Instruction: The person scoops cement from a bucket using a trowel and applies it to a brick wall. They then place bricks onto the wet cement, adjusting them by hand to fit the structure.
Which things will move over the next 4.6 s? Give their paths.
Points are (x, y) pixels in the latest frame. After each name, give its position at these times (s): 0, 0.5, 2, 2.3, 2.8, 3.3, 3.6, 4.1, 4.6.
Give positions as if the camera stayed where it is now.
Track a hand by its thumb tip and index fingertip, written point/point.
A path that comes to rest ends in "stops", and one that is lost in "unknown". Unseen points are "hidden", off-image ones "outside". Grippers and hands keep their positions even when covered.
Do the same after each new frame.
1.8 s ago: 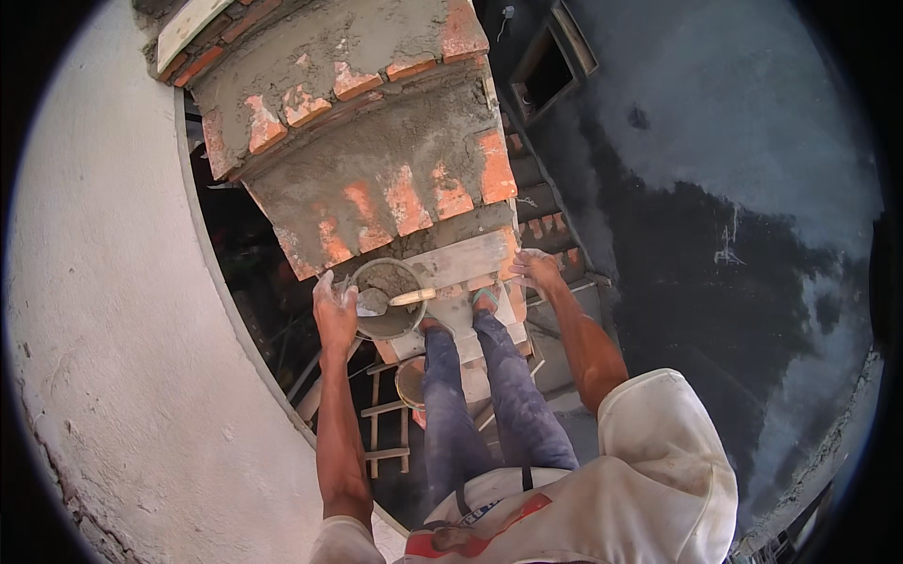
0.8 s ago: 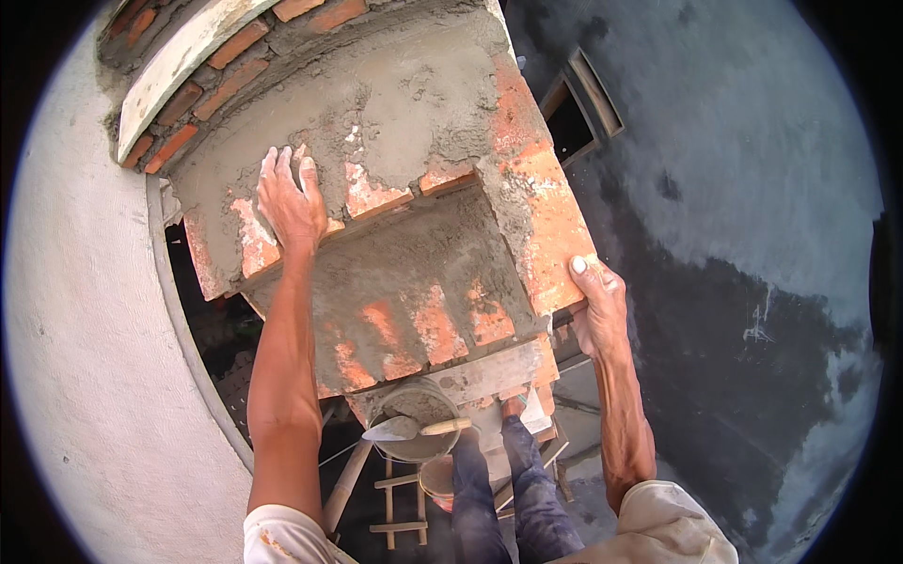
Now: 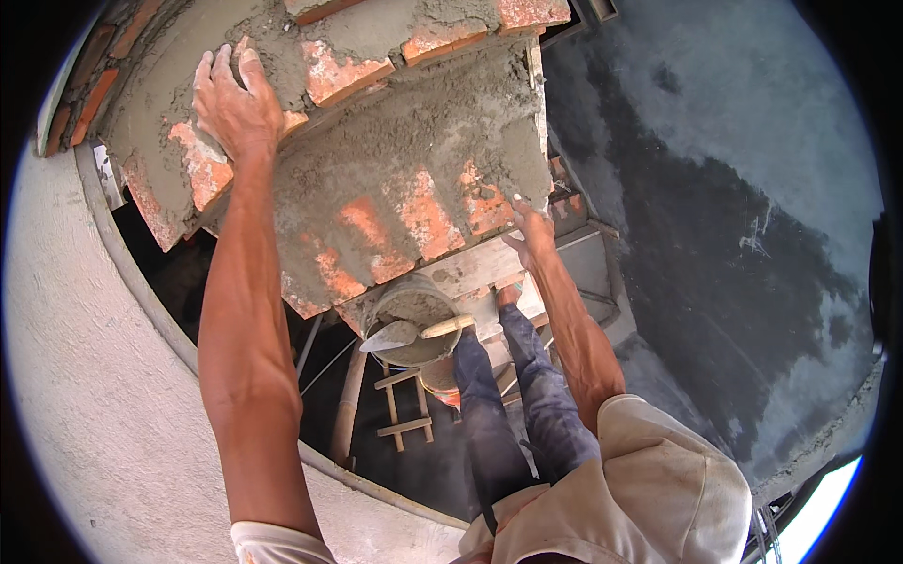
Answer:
mortar-stained red brick: (483, 200) (485, 195) hidden outside stops
mortar-stained red brick: (427, 217) (427, 217) (423, 214) (424, 213) outside outside stops
mortar-stained red brick: (372, 240) (372, 240) (372, 240) (372, 240) (372, 240) (372, 240) (375, 234) (374, 247) (233, 101)
left hand: (251, 56)/(226, 46) (244, 55)/(217, 48) (251, 56)/(226, 43) (252, 57)/(224, 46) (253, 63)/(226, 53) (250, 60)/(223, 52) (244, 54)/(217, 47) (259, 48)/(231, 37) (275, 317)/(254, 298)
right hand: (516, 196)/(523, 202) (488, 205)/(487, 206) (441, 219)/(433, 221) (437, 237)/(443, 232) (427, 26)/(420, 8) (476, 123)/(460, 153) (384, 252)/(383, 252) (387, 270)/(397, 260) (252, 114)/(270, 105)

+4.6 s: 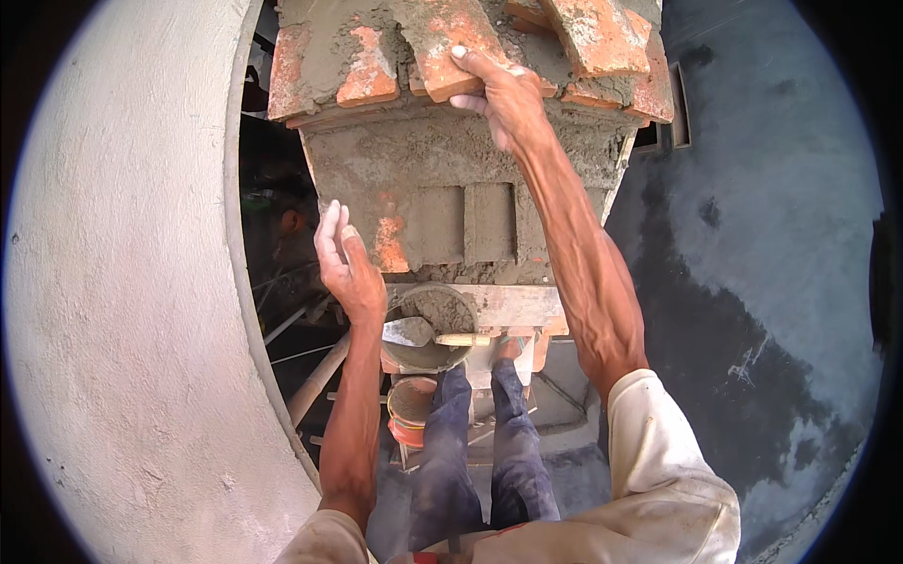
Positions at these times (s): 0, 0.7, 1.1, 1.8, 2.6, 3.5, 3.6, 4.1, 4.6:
pointed steel trowel with wooden handle: (426, 334) (426, 334) (426, 334) (426, 334) (426, 334) (426, 334) (426, 334) (418, 338) (542, 343)
mortar-stained red brick: (451, 42) (431, 57) (431, 57) (431, 57) (431, 57) hidden hidden hidden hidden
mortar-stained red brick: (389, 235) (401, 231) (393, 235) (378, 56) (407, 59) hidden hidden hidden hidden
left hand: (347, 231)/(334, 207) (466, 441)/(434, 430) (461, 440)/(434, 425) (462, 433)/(433, 421) (460, 437)/(432, 426) (459, 435)/(434, 422) (460, 436)/(435, 423) (408, 377)/(404, 373) (374, 346)/(388, 338)
right hand: (459, 60)/(460, 68) (390, 245)/(390, 250) (380, 248)/(386, 251) (337, 83)/(351, 68) (349, 271)/(333, 270) (372, 109)/(327, 106) (420, 220)/(385, 207) (446, 347)/(447, 337) (540, 370)/(549, 364)

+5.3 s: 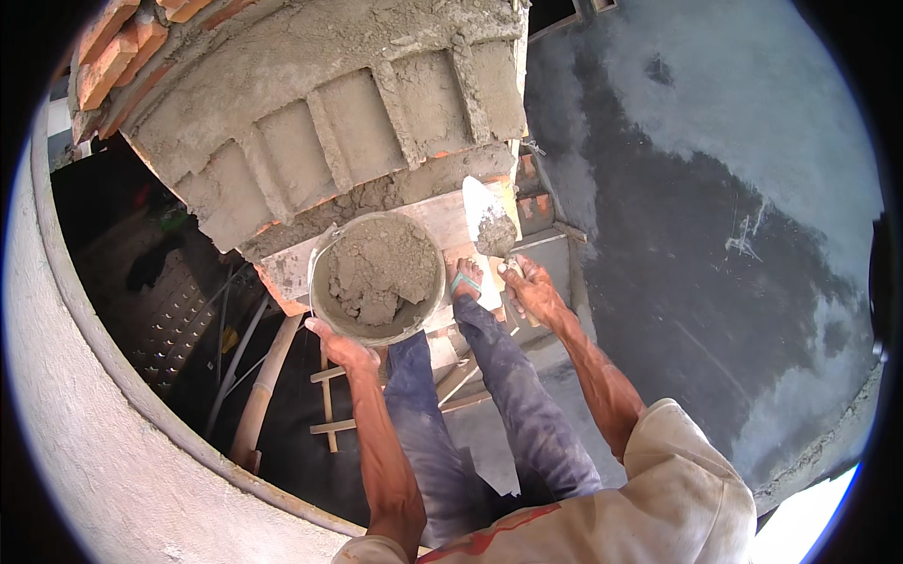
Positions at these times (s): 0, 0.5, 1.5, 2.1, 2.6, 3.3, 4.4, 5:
pointed steel trowel with wooden handle: (495, 234) (457, 117) (344, 99) (244, 111) (348, 209) (505, 136) (402, 274) (517, 217)
grey-green mortar bucket with wire handle: (377, 278) (381, 259) (365, 265) (348, 264) (350, 277) (371, 283) (373, 300) (379, 291)
left hand: (305, 321)/(325, 300) (318, 279)/(337, 274) (293, 271)/(310, 265) (278, 276)/(293, 269) (282, 293)/(294, 284) (309, 309)/(312, 294) (317, 315)/(326, 310) (311, 323)/(317, 306)
right hand: (501, 267)/(508, 277) (464, 158)/(478, 141) (396, 98)/(385, 87) (295, 92)/(295, 78) (405, 182)/(388, 165) (517, 142)/(524, 156) (468, 285)/(450, 265) (521, 234)/(515, 237)

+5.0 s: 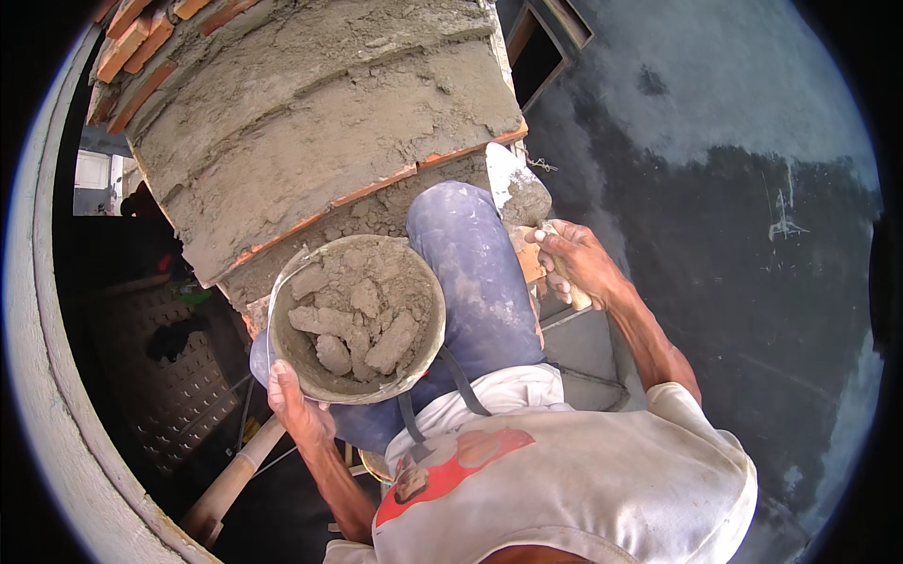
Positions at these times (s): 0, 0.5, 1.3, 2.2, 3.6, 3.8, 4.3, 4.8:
pointed steel trowel with wooden handle: (526, 203) (529, 195) (500, 137) (529, 178) (467, 153) (411, 140) (386, 232) (412, 193)
grey-green mortar bucket with wire handle: (357, 319) (357, 320) (358, 319) (358, 325) (363, 318) (362, 320) (362, 322) (313, 350)
left hand: (277, 364)/(289, 347) (278, 367)/(291, 354) (280, 363)/(295, 355) (284, 371)/(296, 357) (286, 363)/(296, 344) (284, 363)/(298, 348) (290, 360)/(305, 375) (256, 374)/(298, 371)
right hand: (539, 235)/(534, 244) (542, 227)/(537, 237) (521, 165)/(515, 174) (556, 196)/(566, 218) (483, 174)/(498, 190) (447, 158)/(466, 174) (458, 249)/(443, 225) (439, 267)/(440, 251)

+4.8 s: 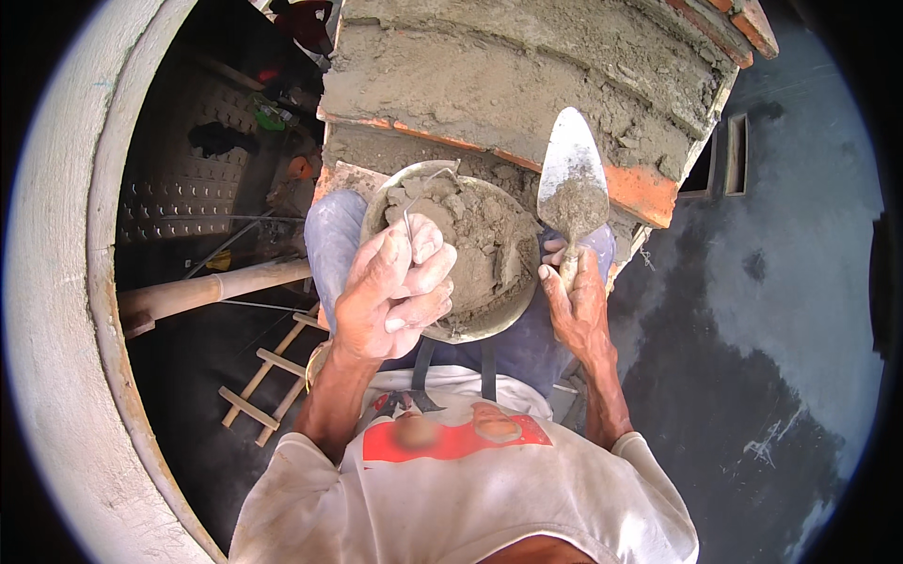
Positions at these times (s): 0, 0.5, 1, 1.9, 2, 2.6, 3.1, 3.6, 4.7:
pointed steel trowel with wooden handle: (574, 200) (570, 77) (532, 72) (543, 73) (542, 73) (542, 72) (544, 74) (552, 76) (560, 79)
grey-green mortar bucket with wire handle: (454, 254) (377, 224) (249, 180) (235, 169) (238, 177) (285, 218) (300, 229) (313, 222) (324, 202)
left hand: (379, 229)/(416, 259) (109, 223)/(191, 204) (118, 144)/(134, 150) (169, 136)/(170, 148) (178, 144)/(180, 155) (241, 200)/(246, 207) (268, 215)/(272, 225) (281, 211)/(286, 217) (300, 192)/(305, 194)
right hand: (547, 269)/(556, 258) (537, 173)/(540, 166) (526, 116)/(543, 114) (534, 115)/(552, 116) (534, 115)/(552, 118) (538, 115)/(557, 117) (539, 115)/(557, 117) (544, 120)/(563, 115) (549, 120)/(566, 117)

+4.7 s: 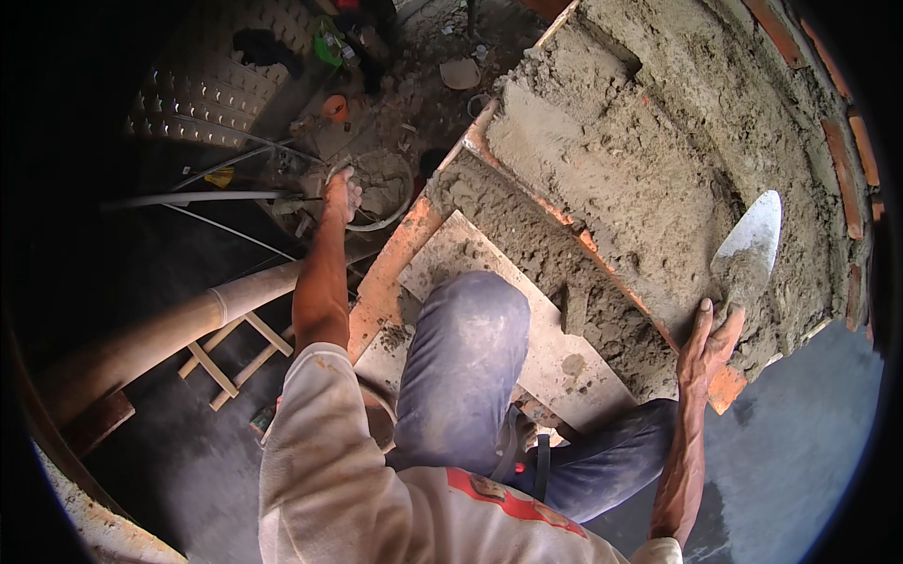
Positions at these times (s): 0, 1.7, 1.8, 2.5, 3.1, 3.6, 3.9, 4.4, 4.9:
pointed steel trowel with wooden handle: (742, 265) (737, 238) (716, 236) (708, 235) (687, 429) (682, 438) (680, 432) (678, 432) (670, 414)
orange bucket with yellow handle: (375, 417) (304, 418) (309, 430) (506, 500) (542, 432) (523, 401) (516, 409) (512, 406) (521, 407)
left hand: (348, 168)/(351, 171) (279, 441)/(277, 448) (269, 431)/(267, 450) (310, 435)/(261, 447) (378, 337)/(383, 337) (357, 295)/(368, 286) (342, 306)/(356, 299) (333, 318)/(348, 313) (340, 318)/(356, 314)
right hand: (710, 301)/(721, 302) (693, 289)/(707, 287) (687, 288)/(700, 286) (676, 291)/(690, 282) (658, 470)/(650, 450) (684, 464)/(661, 458) (686, 456)/(661, 449) (683, 464)/(659, 460) (674, 448)/(650, 442)

